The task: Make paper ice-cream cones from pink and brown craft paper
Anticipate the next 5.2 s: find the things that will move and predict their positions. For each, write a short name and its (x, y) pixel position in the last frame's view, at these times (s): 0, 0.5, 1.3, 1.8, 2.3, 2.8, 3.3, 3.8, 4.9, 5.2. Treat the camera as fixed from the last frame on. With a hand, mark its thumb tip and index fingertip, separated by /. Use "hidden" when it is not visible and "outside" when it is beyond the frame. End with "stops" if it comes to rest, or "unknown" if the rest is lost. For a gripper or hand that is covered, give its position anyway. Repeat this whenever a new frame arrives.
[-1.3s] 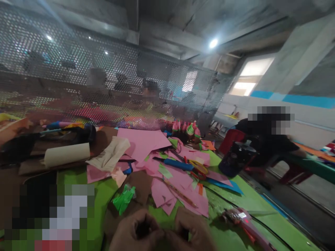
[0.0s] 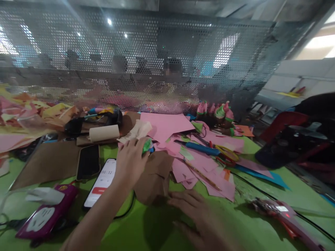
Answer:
small bright green plastic piece: (147, 145) (135, 158) stops
brown paper cutout: (150, 190) (152, 186) (154, 212) (151, 215) (165, 219) (176, 222) (175, 222) stops
left hand: (146, 150)/(147, 139) (149, 211)/(158, 189) (145, 225)/(155, 209) (138, 220)/(145, 208) (154, 227)/(162, 215) (182, 225)/(182, 210) (182, 222)/(186, 216) (182, 219)/(187, 217) (183, 220)/(185, 217) (178, 217)/(178, 214)
right hand: (175, 219)/(164, 202) (181, 209)/(171, 203) outside outside/(191, 228) outside (209, 234)/(185, 221) (211, 233)/(184, 223) (212, 232)/(186, 223) (211, 230)/(183, 223) (209, 235)/(180, 215)

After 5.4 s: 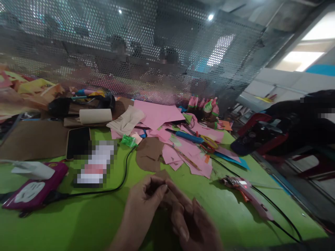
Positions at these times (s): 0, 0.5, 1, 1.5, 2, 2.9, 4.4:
brown paper cutout: (165, 187) (165, 187) (164, 187) (157, 187) (161, 188) (163, 207) (163, 201)
yellow pencil: (187, 159) (187, 159) (187, 159) (187, 159) (187, 159) (187, 159) (202, 178)
left hand: (166, 185)/(166, 187) (160, 184)/(161, 188) (163, 184)/(164, 186) (137, 192)/(146, 182) (129, 245)/(133, 237) (149, 227)/(169, 210) (147, 215)/(159, 209)
right hand: (191, 197)/(168, 185) (192, 193)/(168, 186) (192, 196)/(168, 189) (170, 218)/(161, 192) (173, 221)/(164, 194) (199, 162)/(193, 157) (190, 172)/(184, 172)

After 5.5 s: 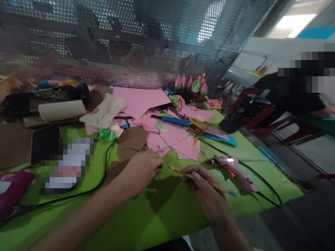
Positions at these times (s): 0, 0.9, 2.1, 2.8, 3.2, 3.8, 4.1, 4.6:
yellow pencil: (202, 181) (206, 179) (206, 180) (209, 178) stops
left hand: (158, 168)/(158, 173) (160, 164)/(163, 167) (158, 164)/(160, 166) (153, 167)/(155, 172) (157, 168)/(158, 170) (156, 172)/(161, 173) (154, 172)/(159, 175) (152, 171)/(161, 171)
right hand: (192, 172)/(185, 172) (194, 171)/(187, 172) (193, 171)/(187, 172) (198, 169)/(190, 170) stops

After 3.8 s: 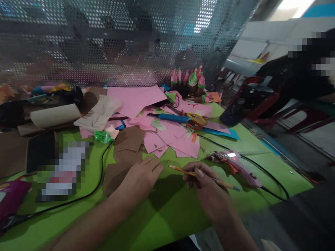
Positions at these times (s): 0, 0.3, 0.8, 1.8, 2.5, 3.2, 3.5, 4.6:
brown paper cutout: (116, 178) (116, 178) (116, 178) (116, 178) (116, 178) (113, 186) (139, 204) (145, 188)
yellow pencil: (204, 178) (205, 179) (205, 179) (202, 179) (202, 178) (201, 179) (201, 180) (176, 166)
left hand: (154, 172)/(159, 173) (152, 172)/(157, 174) (150, 171)/(159, 170) (133, 185)/(147, 174) unknown
right hand: (195, 168)/(187, 170) (194, 169)/(187, 170) (194, 169)/(187, 170) (192, 168)/(185, 170) (191, 168)/(184, 169) (190, 169)/(184, 170) (191, 170)/(184, 170) (163, 162)/(166, 166)

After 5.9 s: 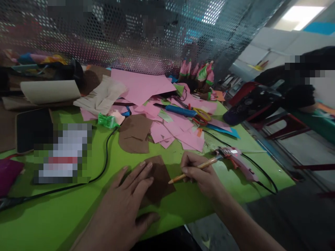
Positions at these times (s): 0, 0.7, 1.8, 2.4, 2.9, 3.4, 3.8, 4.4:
yellow pencil: (195, 169) (195, 173) (186, 160) (192, 171) (193, 177) (183, 160) (183, 160) (189, 172)
left hand: (151, 210)/(154, 182) (153, 210)/(155, 182) (152, 211)/(154, 181) (153, 211)/(154, 182) (143, 192)/(153, 181) stops
right hand: (182, 169)/(186, 174) (184, 175)/(187, 178) (173, 159)/(173, 161) (181, 174)/(181, 175) (182, 181)/(183, 183) (170, 158)/(171, 158) (169, 158)/(170, 159) (177, 174)/(178, 176)

